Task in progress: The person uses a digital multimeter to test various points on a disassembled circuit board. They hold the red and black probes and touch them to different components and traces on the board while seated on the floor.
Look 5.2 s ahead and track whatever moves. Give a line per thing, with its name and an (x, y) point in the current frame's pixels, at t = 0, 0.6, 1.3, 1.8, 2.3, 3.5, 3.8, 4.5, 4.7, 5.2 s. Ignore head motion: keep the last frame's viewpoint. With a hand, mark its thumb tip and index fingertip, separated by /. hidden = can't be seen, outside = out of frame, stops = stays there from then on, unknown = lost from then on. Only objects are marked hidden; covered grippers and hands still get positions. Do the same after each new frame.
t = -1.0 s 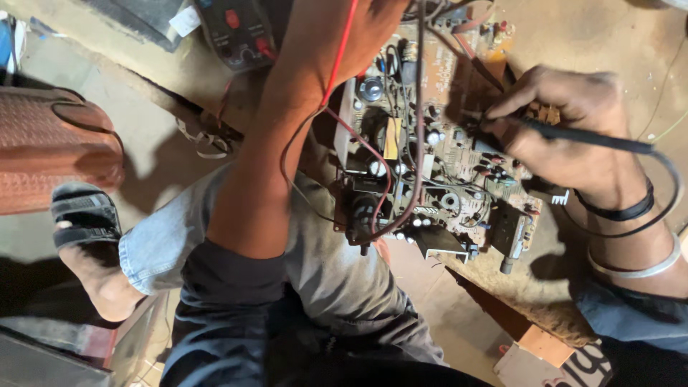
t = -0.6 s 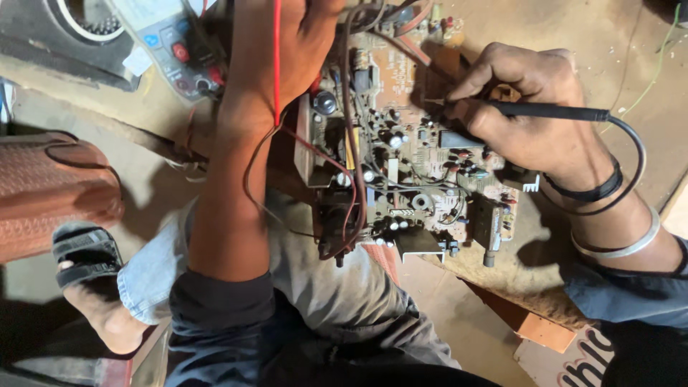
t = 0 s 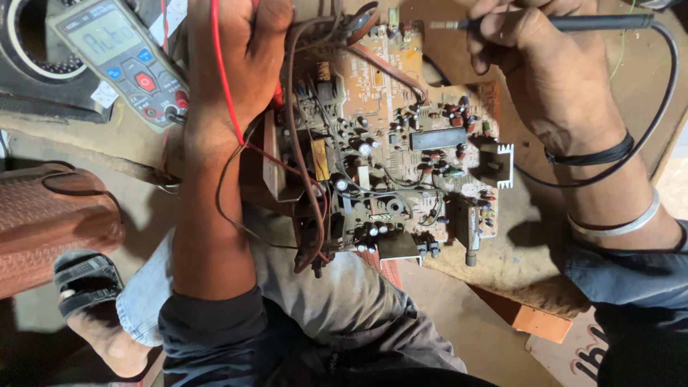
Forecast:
black multimeter probe: (554, 23) (524, 27) (451, 104) (450, 105) (442, 111) (502, 66) (484, 96) (481, 98) (481, 109) (488, 102)
left hand: outside/(258, 31) outside/(256, 30) outside/(262, 32) outside/(262, 31) outside/(259, 28) outside/(261, 38) outside/(256, 40) outside/(264, 43) outside/(268, 42) outside/(260, 40)
right hand: (497, 23)/(492, 25) (468, 47)/(454, 41) (430, 127)/(422, 70) (438, 112)/(420, 67) (431, 137)/(417, 74) (455, 93)/(441, 93) (454, 131)/(428, 118) (454, 136)/(427, 122) (449, 139)/(428, 126) (452, 138)/(435, 120)

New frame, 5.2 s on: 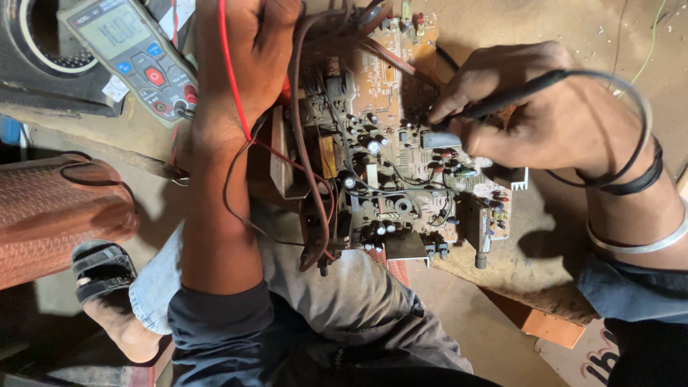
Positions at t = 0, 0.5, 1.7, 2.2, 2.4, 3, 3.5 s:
black multimeter probe: (503, 98) (550, 69) (567, 32) (557, 27) (552, 25) (537, 27) (551, 17)
left hand: outside/(267, 34) outside/(259, 17) outside/(260, 25) outside/(264, 18) outside/(262, 24) outside/(257, 22) outside/(264, 18)
right hand: (464, 136)/(445, 116) (498, 104)/(491, 93) (535, 47)/(515, 62) (522, 44)/(507, 57) (518, 36)/(503, 49) (489, 28)/(491, 12) (495, 21)/(489, 5)

